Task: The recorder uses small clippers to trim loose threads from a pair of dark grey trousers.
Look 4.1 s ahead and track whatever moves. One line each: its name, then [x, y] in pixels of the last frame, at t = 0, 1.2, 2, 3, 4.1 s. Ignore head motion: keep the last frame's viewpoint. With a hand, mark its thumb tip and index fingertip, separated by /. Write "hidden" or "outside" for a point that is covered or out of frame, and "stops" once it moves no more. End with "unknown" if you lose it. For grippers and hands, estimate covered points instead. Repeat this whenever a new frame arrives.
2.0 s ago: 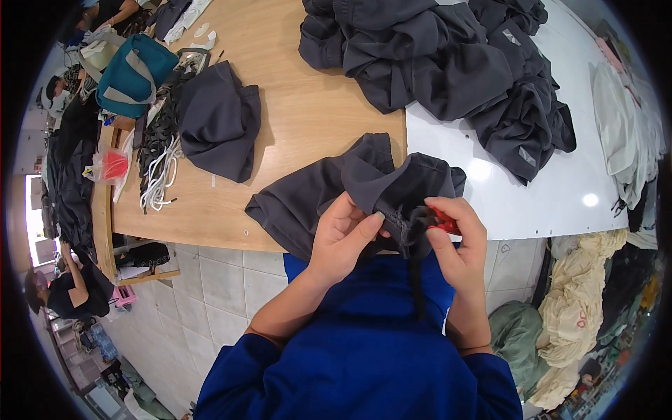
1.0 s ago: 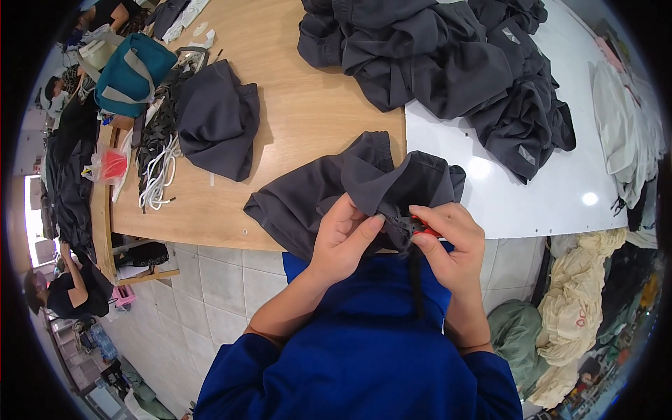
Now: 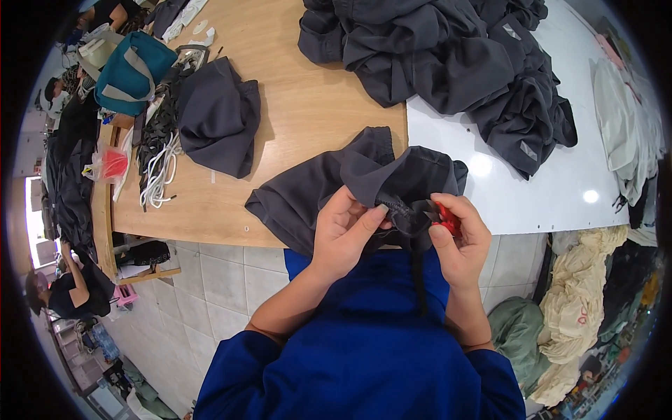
red thread clippers: [444, 219] [440, 242] [457, 231] [429, 222] [427, 223]
left hand: [379, 211]/[381, 188] [391, 226]/[395, 208] [379, 212]/[374, 189] [380, 210]/[373, 188] unknown
right hand: [415, 232]/[431, 201] [404, 225]/[409, 214] [432, 257]/[442, 203] [417, 232]/[428, 196] [413, 229]/[424, 194]

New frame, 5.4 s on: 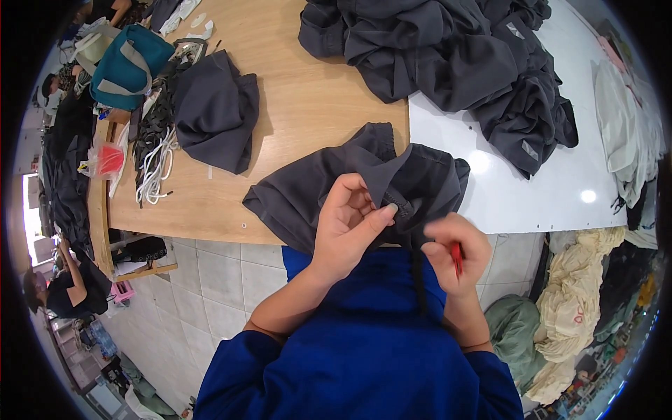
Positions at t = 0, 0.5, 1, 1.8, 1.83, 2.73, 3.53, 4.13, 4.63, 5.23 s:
red thread clippers: [457, 258] [431, 219] [431, 218] [435, 218] [435, 218] [426, 226] [430, 218] [450, 221] [468, 178] [403, 158]
dark grey trousers: [354, 185] [356, 184] [358, 183] [356, 184] [356, 184] [356, 186] [355, 193] [360, 196] [312, 172] [317, 174]
left hand: [389, 212]/[378, 183] [389, 207]/[374, 182] [389, 208]/[373, 181] [382, 208]/[371, 182] [383, 209]/[372, 182] [388, 212]/[378, 185] [297, 170]/[300, 161] [304, 193]/[306, 164] [322, 192]/[320, 167] [307, 188]/[305, 169]
right hand: [419, 242]/[429, 229] [418, 227]/[429, 193] [421, 227]/[430, 198] [423, 229]/[430, 197] [425, 229]/[430, 198] [421, 237]/[421, 216] [405, 219]/[411, 190] [433, 208]/[433, 198] [459, 177]/[451, 179] [397, 160]/[397, 156]

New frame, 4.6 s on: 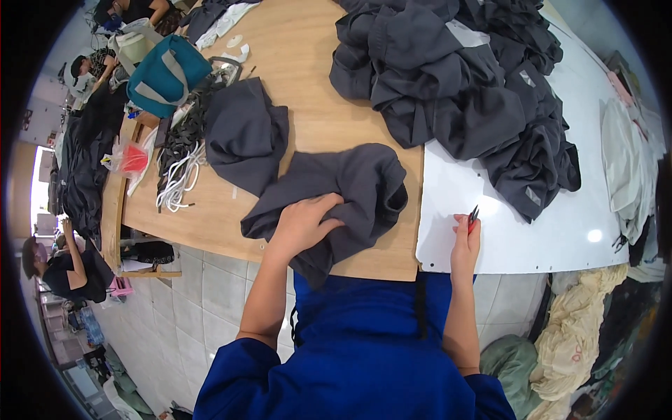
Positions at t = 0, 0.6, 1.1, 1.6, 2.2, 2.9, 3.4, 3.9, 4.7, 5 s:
red thread clippers: [472, 219] [415, 198] [439, 212] [403, 226] [394, 281] [430, 276] [395, 281] [428, 269] [441, 289] [489, 215]
dark grey trousers: [331, 205] [335, 207] [331, 212] [330, 211] [349, 220] [355, 217] [355, 217] [351, 219] [301, 221] [264, 138]
left hand: [339, 224]/[339, 201] [325, 219]/[326, 202] [321, 232]/[322, 212] [309, 218]/[312, 210] [337, 203]/[345, 193] [296, 202]/[343, 179] [301, 204]/[349, 182] [262, 215]/[301, 179] [180, 218]/[142, 180] [210, 59]/[177, 48]
right hand: [464, 218]/[457, 220] [409, 200]/[409, 197] [427, 207]/[419, 212] [389, 228]/[383, 225] [391, 276]/[381, 257] [403, 271]/[405, 253] [363, 299]/[373, 261] [409, 263]/[415, 254] [426, 277]/[426, 269] [474, 203]/[470, 200]

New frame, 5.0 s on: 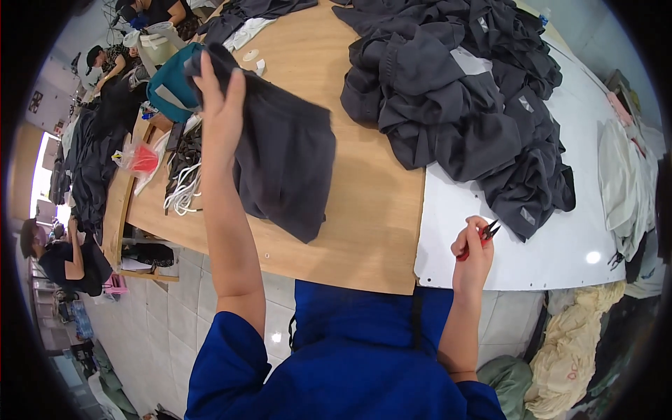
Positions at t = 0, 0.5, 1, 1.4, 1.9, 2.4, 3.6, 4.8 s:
red thread clippers: [484, 234] [497, 209] [409, 276] [465, 269] [468, 276] [478, 280] [427, 264] [418, 260]
dark grey trousers: [530, 192] [532, 186] [431, 239] [392, 253] [395, 247] [389, 246] [376, 238] [376, 247]
left hand: [239, 73]/[206, 57] [326, 184]/[313, 161] [337, 214]/[345, 201] [328, 232]/[327, 217] [339, 197]/[341, 189] [418, 268]/[427, 272] [404, 265]/[410, 256] [373, 219]/[378, 218]
right hand: [471, 224]/[467, 221] [492, 203]/[497, 197] [399, 276]/[388, 278] [450, 265]/[443, 262] [460, 264]/[451, 262] [465, 272]/[471, 260] [422, 266]/[432, 249] [405, 252]/[413, 248]

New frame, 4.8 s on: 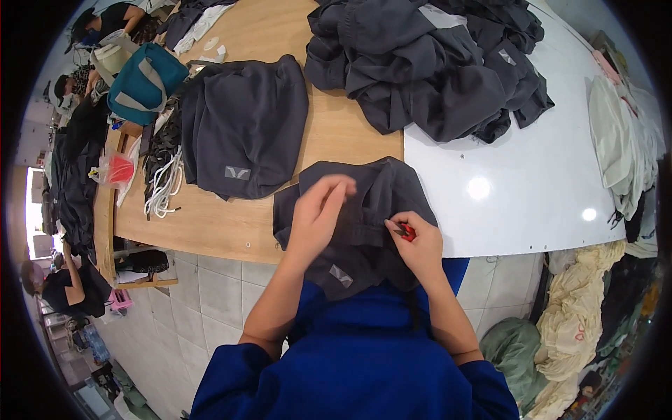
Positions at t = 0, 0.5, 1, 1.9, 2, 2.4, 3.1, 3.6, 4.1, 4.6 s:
red thread clippers: [405, 231] [426, 242] [415, 228] [410, 229] [409, 228] [426, 230] [412, 234] [448, 229] [431, 224] [423, 224]
dark grey trousers: [357, 223] [358, 225] [353, 232] [354, 236] [353, 237] [352, 238] [354, 241] [364, 226] stops
left hand: [347, 192]/[354, 190] [363, 189]/[363, 178] [384, 239]/[387, 231] [383, 215]/[381, 215] [385, 218]/[382, 218] [388, 221]/[384, 220] [380, 220]/[379, 218] [357, 204]/[360, 192] [370, 195]/[370, 198] [346, 193]/[364, 194]
right hand: [390, 224]/[398, 218] [411, 235]/[413, 225] [392, 225]/[396, 227] [405, 237]/[412, 215] [407, 235]/[412, 214] [404, 238]/[407, 219] [409, 239]/[414, 222] [443, 227]/[444, 210] [423, 222]/[427, 206] [415, 224]/[422, 206]

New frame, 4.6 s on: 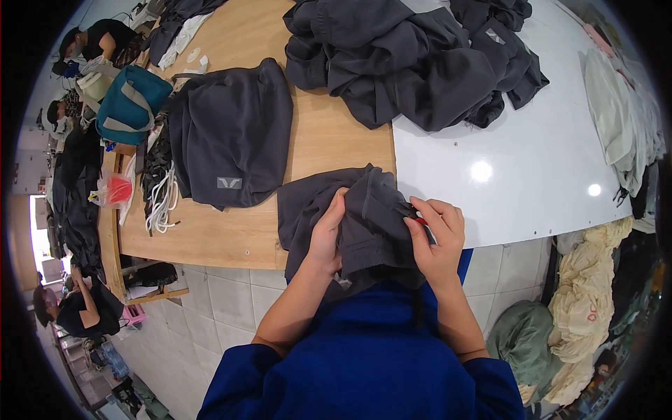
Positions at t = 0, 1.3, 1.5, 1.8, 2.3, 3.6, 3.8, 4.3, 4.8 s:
red thread clippers: [418, 219] [450, 211] [450, 208] [437, 223] [417, 241] [420, 220] [421, 219] [455, 216] [440, 216]
dark grey trousers: [355, 226] [345, 220] [348, 213] [341, 210] [336, 208] [341, 211] [341, 212] [346, 214] [346, 211]
left hand: [338, 194]/[357, 193] [292, 175]/[301, 168] [317, 200]/[318, 193] [406, 222]/[401, 234] [369, 215]/[375, 201] [375, 237]/[372, 215] [374, 237]/[372, 215] [385, 249]/[383, 225] [366, 217]/[392, 210]
right hand: [410, 220]/[416, 201] [446, 213]/[447, 198] [451, 214]/[447, 204] [426, 222]/[421, 217] [415, 246]/[407, 233] [417, 220]/[421, 212] [419, 222]/[422, 212] [434, 202]/[430, 206] [435, 223]/[433, 200]

